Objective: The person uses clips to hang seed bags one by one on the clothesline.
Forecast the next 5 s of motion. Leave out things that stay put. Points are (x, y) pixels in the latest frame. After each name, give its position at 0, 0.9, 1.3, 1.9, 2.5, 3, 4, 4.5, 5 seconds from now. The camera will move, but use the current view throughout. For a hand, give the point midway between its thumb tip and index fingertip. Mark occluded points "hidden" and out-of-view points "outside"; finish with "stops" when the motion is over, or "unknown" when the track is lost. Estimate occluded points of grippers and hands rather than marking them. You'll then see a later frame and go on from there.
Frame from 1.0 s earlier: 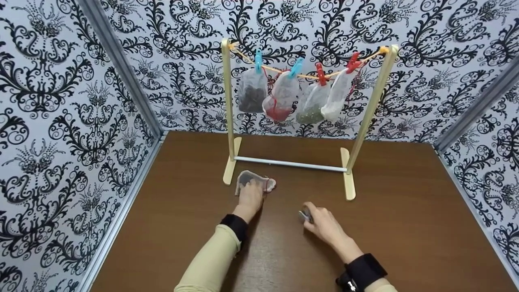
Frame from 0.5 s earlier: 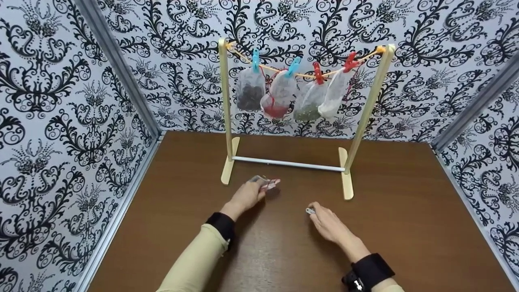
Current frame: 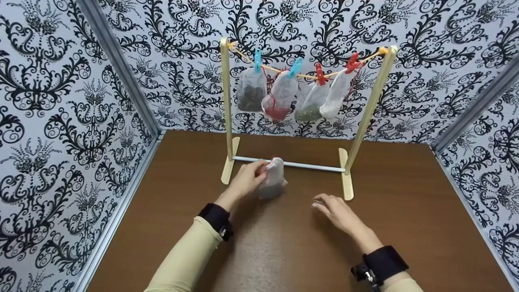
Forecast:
white mesh bag of dark seeds with red drawstring: (272, 178) (311, 148) (332, 134) (355, 104) (362, 84) (360, 88) (363, 88) (362, 82) (362, 82)
gray clothespin: (317, 204) (339, 164) (361, 133) (374, 60) (373, 54) (373, 54) (377, 52) (373, 54) (371, 55)
left hand: (269, 172) (313, 137) (338, 121) (351, 96) (356, 83) (354, 75) (360, 70) (365, 72) (361, 69)
right hand: (315, 205) (337, 166) (357, 132) (376, 60) (377, 51) (376, 49) (381, 46) (379, 49) (378, 51)

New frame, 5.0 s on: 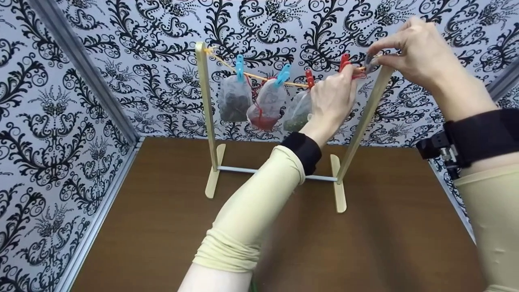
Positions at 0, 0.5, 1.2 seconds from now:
white mesh bag of dark seeds with red drawstring: (357, 92) (356, 93) (348, 106)
gray clothespin: (368, 63) (371, 59) (357, 69)
left hand: (357, 78) (356, 83) (345, 94)
right hand: (375, 59) (371, 58) (359, 61)

